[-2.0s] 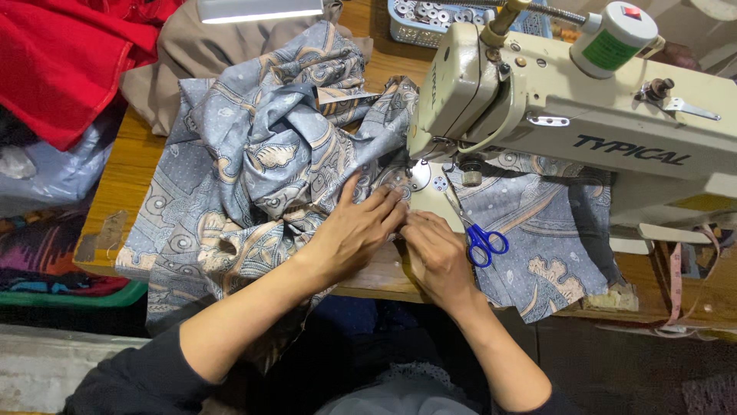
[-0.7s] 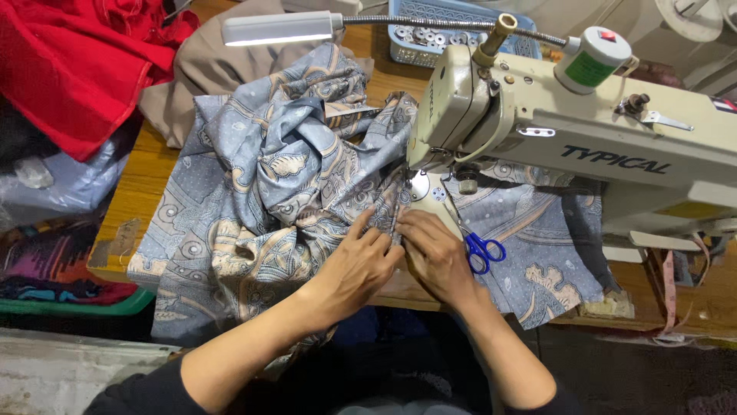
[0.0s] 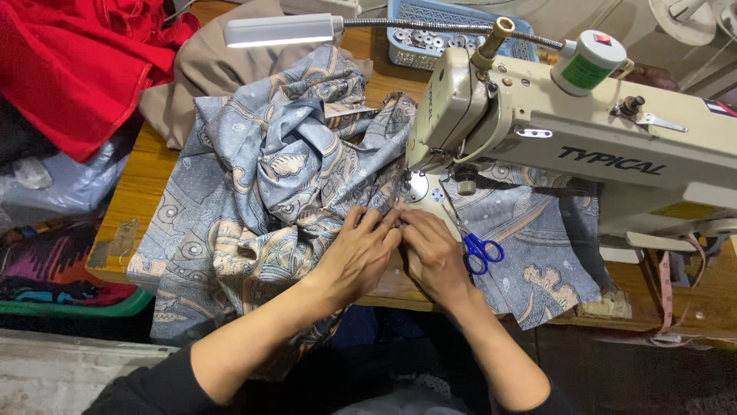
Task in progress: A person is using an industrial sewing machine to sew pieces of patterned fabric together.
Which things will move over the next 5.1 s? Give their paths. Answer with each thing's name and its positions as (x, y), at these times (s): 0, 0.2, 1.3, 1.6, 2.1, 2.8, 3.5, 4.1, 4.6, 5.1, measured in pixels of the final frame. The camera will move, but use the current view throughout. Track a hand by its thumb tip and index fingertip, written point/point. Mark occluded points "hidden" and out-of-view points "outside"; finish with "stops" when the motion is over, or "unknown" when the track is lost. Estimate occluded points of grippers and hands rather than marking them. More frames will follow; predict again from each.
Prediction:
left hand: (384, 253)/(391, 238) (385, 253)/(395, 234) (376, 253)/(388, 240) (384, 257)/(391, 238) (385, 247)/(391, 230) (393, 264)/(383, 262) (391, 253)/(375, 260) (407, 259)/(398, 253) (395, 253)/(407, 231) (392, 251)/(396, 237)
right hand: (404, 232)/(402, 236) (406, 233)/(399, 235) (405, 226)/(400, 225) (407, 222)/(404, 221) (414, 221)/(406, 213) (402, 237)/(394, 232) (393, 240)/(392, 237) (395, 259)/(393, 252) (402, 254)/(399, 256) (393, 261)/(398, 266)

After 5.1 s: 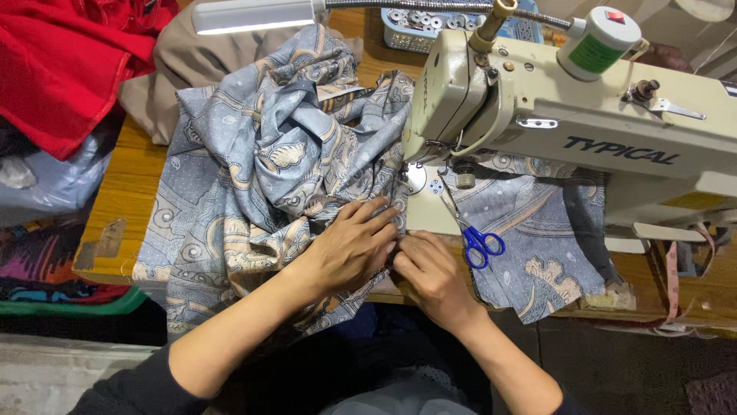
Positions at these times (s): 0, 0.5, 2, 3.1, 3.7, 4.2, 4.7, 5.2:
left hand: (391, 247)/(395, 232) (393, 242)/(400, 221) (394, 220)/(398, 198) (366, 302)/(351, 295) (359, 270)/(347, 280) (375, 277)/(362, 294) (405, 259)/(414, 245) (379, 243)/(393, 234)
right hand: (392, 258)/(397, 263) (396, 252)/(400, 258) (397, 228)/(399, 238) (400, 226)/(398, 230) (387, 241)/(397, 243) (393, 245)/(391, 244) (395, 275)/(396, 275) (392, 270)/(388, 273)

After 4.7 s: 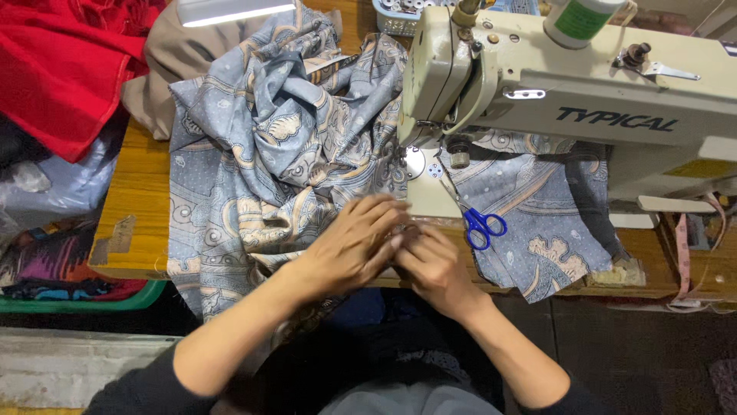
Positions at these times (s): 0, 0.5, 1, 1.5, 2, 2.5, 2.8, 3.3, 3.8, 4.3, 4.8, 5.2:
left hand: (400, 236)/(409, 224) (376, 225)/(390, 215) (373, 226)/(390, 213) (373, 222)/(389, 211) (371, 218)/(398, 199) (374, 217)/(404, 201) (389, 226)/(405, 203) (392, 230)/(397, 207) (399, 243)/(389, 207) (394, 230)/(395, 199) stops
right hand: (393, 255)/(394, 255) (389, 249)/(385, 252) (389, 251)/(383, 252) (390, 249)/(383, 249) (387, 241)/(382, 243) (391, 233)/(386, 236) (394, 230)/(392, 234) (396, 228)/(394, 230) (397, 220)/(391, 223) (396, 213)/(390, 218) (404, 210)/(398, 210) (402, 210)/(396, 206)

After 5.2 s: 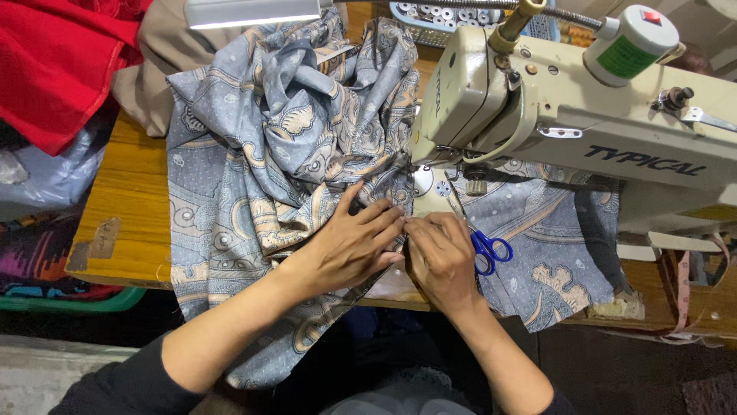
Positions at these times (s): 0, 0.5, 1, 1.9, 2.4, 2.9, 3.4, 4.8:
left hand: (402, 258)/(402, 224) (406, 252)/(400, 222) (411, 251)/(398, 221) (361, 271)/(347, 281) (371, 279)/(363, 287) (395, 263)/(415, 245) (372, 251)/(411, 243) (386, 257)/(409, 221)
right hand: (409, 233)/(404, 229) (409, 228)/(404, 227) (408, 223)/(405, 222) (390, 238)/(389, 238) (394, 257)/(391, 252) (396, 289)/(398, 285) (398, 283)/(398, 285) (392, 269)/(394, 269)

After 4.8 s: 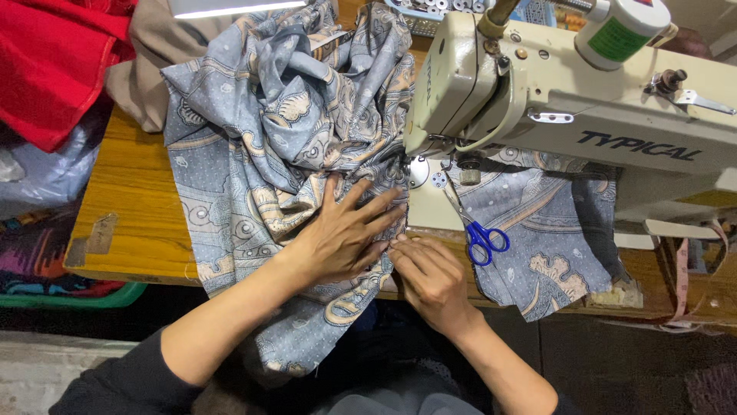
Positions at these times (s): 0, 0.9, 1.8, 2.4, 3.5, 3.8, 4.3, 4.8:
left hand: (381, 247)/(404, 210) (387, 236)/(403, 208) (389, 227)/(405, 196) (386, 223)/(404, 200) (391, 219)/(404, 187) (390, 218)/(402, 185) (365, 272)/(381, 258) (356, 250)/(356, 235)
right hand: (387, 257)/(389, 258) (393, 247)/(394, 243) (391, 235)/(397, 236) (394, 229)/(397, 231) (405, 215)/(399, 216) (404, 213)/(397, 214) (405, 208)/(398, 213) (391, 221)/(393, 223)

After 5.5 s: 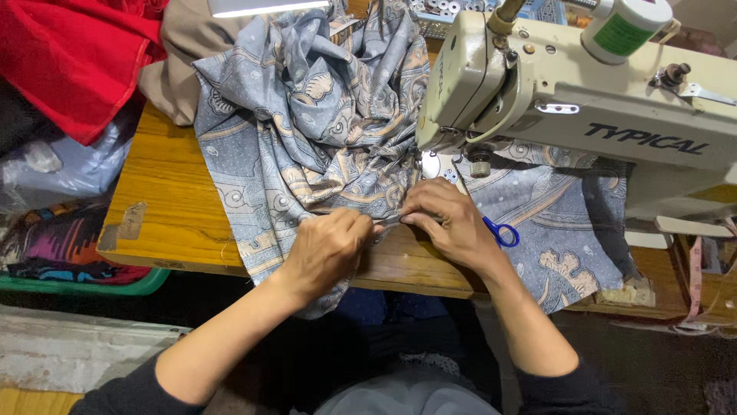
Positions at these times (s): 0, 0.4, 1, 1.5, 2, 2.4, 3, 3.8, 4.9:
left hand: (370, 226)/(364, 234) (399, 252)/(389, 251) (398, 206)/(408, 203) (411, 203)/(410, 208) (408, 214)/(412, 217) (411, 214)/(414, 214) (398, 232)/(417, 212) (390, 247)/(418, 216) (396, 248)/(415, 211)
right hand: (403, 216)/(401, 215) (402, 238)/(397, 233) (412, 246)/(408, 249) (413, 243)/(410, 250) (410, 244)/(407, 250) (413, 245)/(410, 253) (420, 248)/(407, 249) (411, 238)/(407, 243) (412, 226)/(410, 235)

